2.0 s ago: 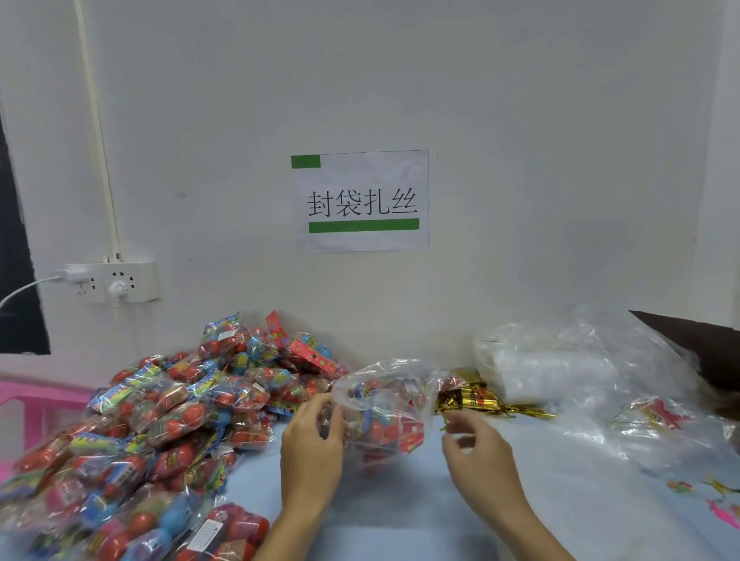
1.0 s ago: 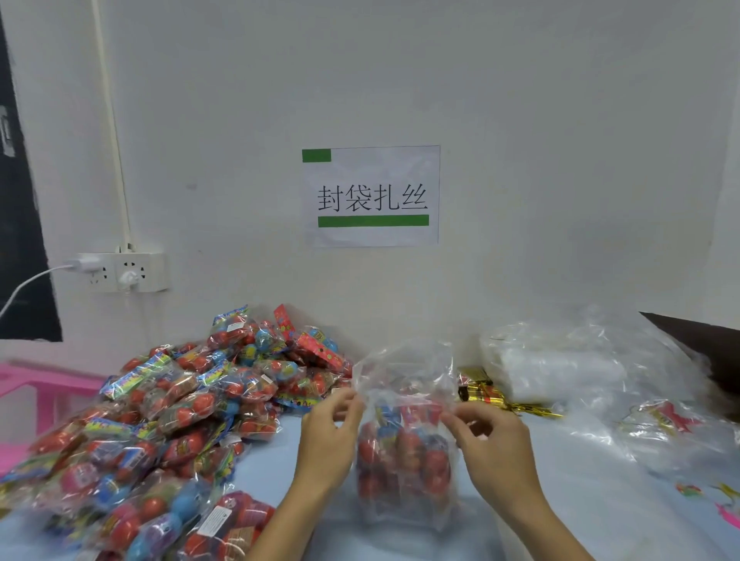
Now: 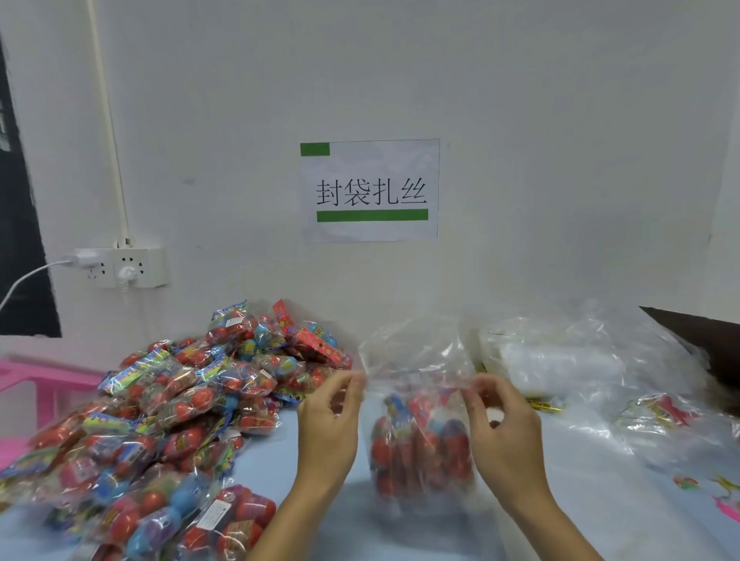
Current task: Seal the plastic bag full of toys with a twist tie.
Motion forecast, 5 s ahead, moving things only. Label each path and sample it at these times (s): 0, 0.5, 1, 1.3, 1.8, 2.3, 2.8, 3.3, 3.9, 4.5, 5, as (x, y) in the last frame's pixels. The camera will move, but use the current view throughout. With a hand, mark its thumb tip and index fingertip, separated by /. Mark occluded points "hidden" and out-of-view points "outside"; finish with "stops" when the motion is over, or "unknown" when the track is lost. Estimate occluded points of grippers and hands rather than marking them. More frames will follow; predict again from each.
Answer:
clear plastic bag of toys: (421, 434) (419, 435) (417, 423) (411, 426) (414, 428) (408, 424) (407, 425) (408, 428) stops
left hand: (361, 374)/(373, 383) (405, 491)/(392, 420) (413, 467)/(397, 405) (409, 452)/(399, 418) (395, 468)/(389, 420) (372, 455)/(390, 411) (382, 434)/(388, 419) (397, 485)/(384, 408) (392, 498)/(388, 412) (411, 485)/(391, 404) (411, 473)/(391, 401)
right hand: (460, 386)/(461, 388) (462, 442)/(431, 397) (423, 492)/(425, 434) (414, 480)/(422, 423) (417, 460)/(426, 422) (417, 470)/(422, 419) (422, 464)/(426, 413) (420, 483)/(428, 411) (429, 488)/(430, 401) (423, 494)/(420, 418) (408, 477)/(426, 405)

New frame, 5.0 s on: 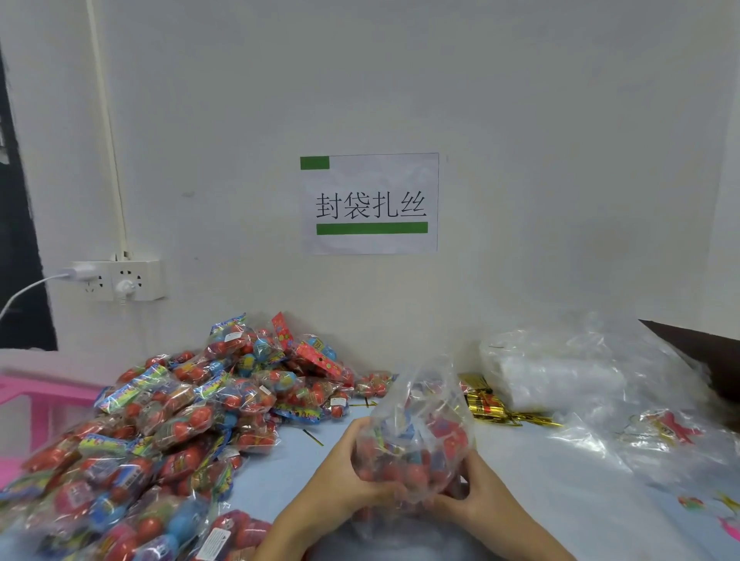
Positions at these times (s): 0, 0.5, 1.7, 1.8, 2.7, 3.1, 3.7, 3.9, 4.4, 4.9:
clear plastic bag of toys: (414, 449) (407, 457) (410, 467) (409, 466) (409, 464) (408, 464) (411, 466) (412, 466) (410, 459) (409, 455)
left hand: (414, 495)/(392, 419) (381, 419)/(386, 406) (371, 412)/(386, 404) (373, 410)/(386, 403) (372, 414)/(387, 409) (371, 408)/(384, 413) (371, 414)/(383, 415) (371, 413)/(383, 413) (362, 413)/(377, 421) (362, 410)/(369, 433)
right hand: (411, 500)/(428, 424) (447, 370)/(416, 367) (390, 416)/(407, 430) (390, 405)/(400, 419) (435, 414)/(416, 419) (434, 393)/(437, 407) (458, 403)/(456, 405) (458, 404)/(462, 411) (481, 351)/(466, 341) (443, 368)/(439, 381)

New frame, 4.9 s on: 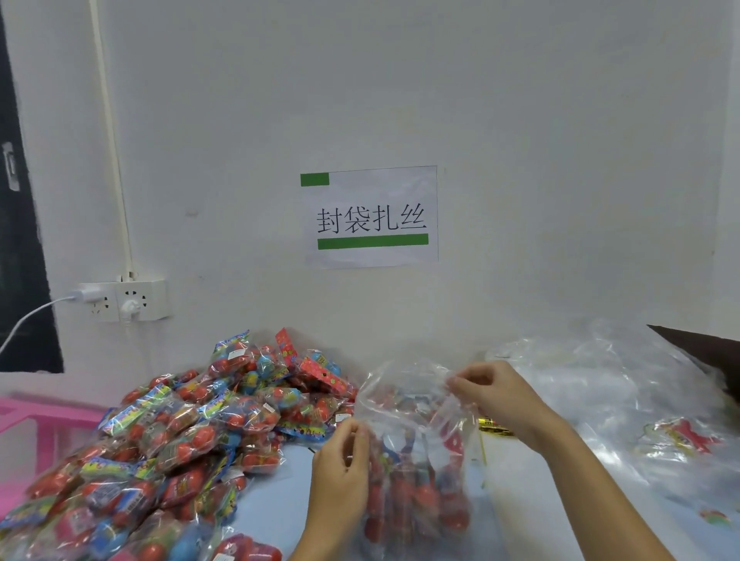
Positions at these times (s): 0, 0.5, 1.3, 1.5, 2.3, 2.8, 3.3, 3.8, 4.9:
clear plastic bag of toys: (416, 472) (416, 466) (407, 460) (398, 463) (394, 466) (393, 473) (394, 472) (399, 471) (343, 488)
left hand: (366, 426)/(374, 450) (370, 365)/(386, 350) (332, 327)/(353, 327) (334, 321)/(346, 326) (320, 322)/(324, 315) (415, 456)/(429, 393) (417, 379)/(404, 387) (382, 353)/(367, 340) (368, 353)/(361, 344)
right hand: (448, 380)/(444, 394) (461, 350)/(431, 338) (460, 354)/(452, 361) (462, 361)/(461, 364) (479, 371)/(469, 349) (417, 493)/(401, 435) (371, 455)/(380, 449) (380, 462)/(378, 421) (316, 466)/(308, 446)

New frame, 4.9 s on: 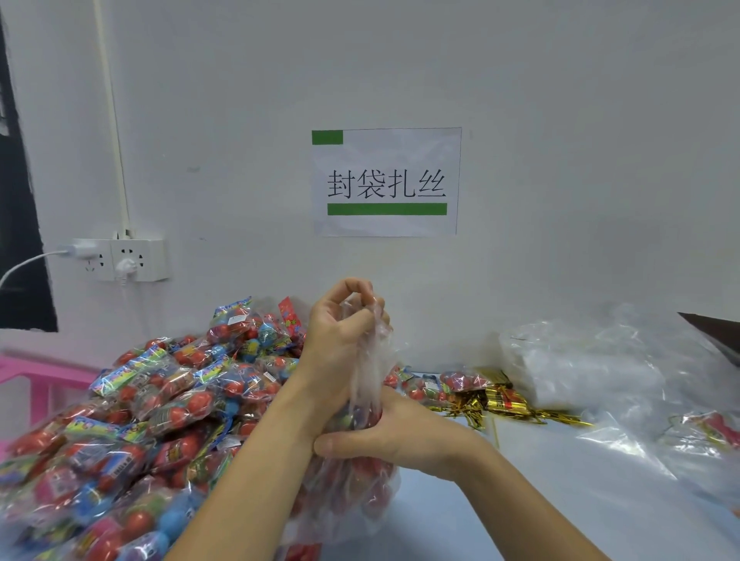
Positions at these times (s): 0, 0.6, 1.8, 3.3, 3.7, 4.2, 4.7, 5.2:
clear plastic bag of toys: (350, 465) (442, 388) (395, 346) (443, 397) (447, 378) (458, 409) (451, 423) (447, 440)
left hand: (384, 319)/(377, 308) (440, 438)/(426, 357) (413, 337)/(399, 327) (432, 319)/(437, 341) (425, 342)/(422, 331) (466, 397)/(446, 377) (463, 416)/(445, 383) (451, 423)/(437, 395)
right hand: (321, 439)/(313, 417) (422, 347)/(417, 353) (410, 392)/(396, 358) (400, 370)/(406, 378) (421, 336)/(417, 349) (431, 361)/(434, 376) (422, 364)/(426, 367) (427, 339)/(439, 383)

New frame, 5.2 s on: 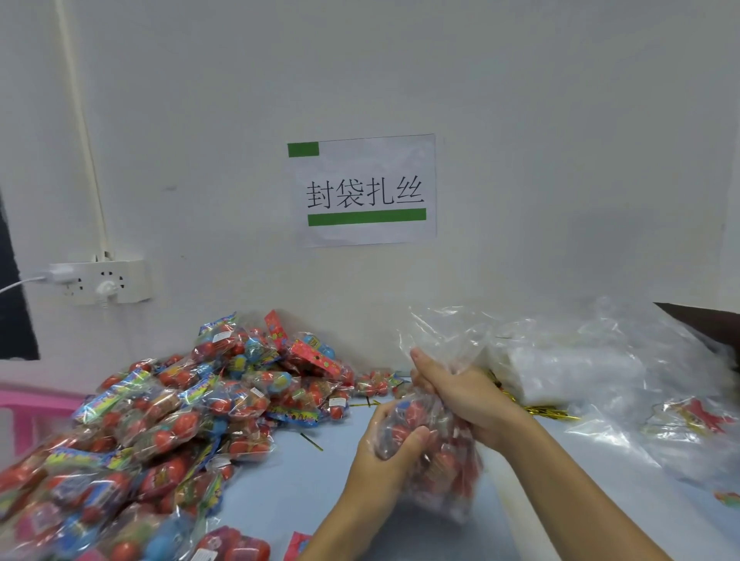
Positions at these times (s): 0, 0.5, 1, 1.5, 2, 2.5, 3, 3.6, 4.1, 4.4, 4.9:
clear plastic bag of toys: (434, 445) (425, 458) (410, 402) (379, 421) (389, 432) (410, 424) (415, 425) (410, 436) (416, 427) (414, 431) (407, 439)
toy packet with red header card: (231, 546) (231, 546) (231, 546) (231, 546) (231, 546) (231, 546) (231, 546) (231, 546) (231, 546) (231, 546) (248, 542)
left hand: (436, 428)/(422, 401) (414, 408)/(433, 398) (396, 427)/(393, 398) (365, 401)/(375, 397) (339, 387)/(384, 395) (440, 474)/(405, 389) (394, 407)/(395, 393) (368, 406)/(402, 416) (350, 415)/(349, 434) (310, 504)/(314, 479) outside/(294, 487)
right hand: (409, 346)/(424, 389) (411, 350)/(430, 401) (454, 340)/(434, 364) (407, 351)/(390, 382) (388, 340)/(380, 389) (439, 356)/(416, 376) (407, 343)/(396, 371) (412, 369)/(391, 378) (411, 358)/(393, 370) (406, 360)/(390, 370) (397, 369)/(382, 378)

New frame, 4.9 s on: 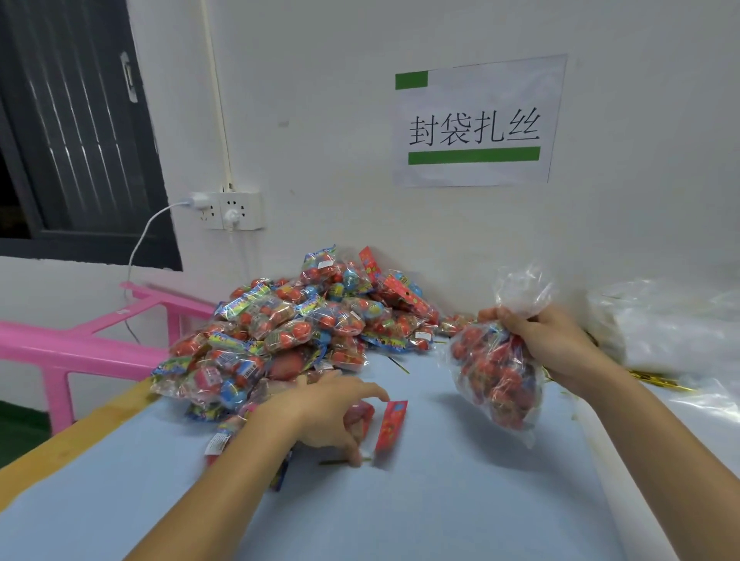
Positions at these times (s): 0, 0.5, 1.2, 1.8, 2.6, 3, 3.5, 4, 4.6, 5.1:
clear plastic bag of toys: (498, 372) (500, 372) (510, 377) (516, 387) (486, 400) (481, 393) (493, 386) (512, 382) (500, 382) (508, 385)
gold twist tie: (343, 462) (347, 454) (456, 397) (486, 344) (472, 337) (458, 325) (485, 323) (511, 320) (500, 325) (500, 329)
toy packet with red header card: (360, 422) (363, 401) stops
left hand: (361, 463)/(389, 394) (352, 453)/(384, 377) (460, 392)/(455, 375) (488, 344)/(493, 355) (478, 330)/(482, 346) (468, 328)/(475, 327) (470, 324)/(484, 311) (485, 321)/(509, 307) (480, 318)/(499, 310) (481, 327)/(503, 317)
right hand: (495, 308)/(478, 315) (495, 307)/(479, 317) (505, 309)/(494, 327) (498, 321)/(489, 339) (456, 349)/(447, 353) (460, 328)/(456, 329) (513, 324)/(512, 338) (503, 317)/(511, 345) (504, 320)/(488, 332) (494, 337)/(494, 342)

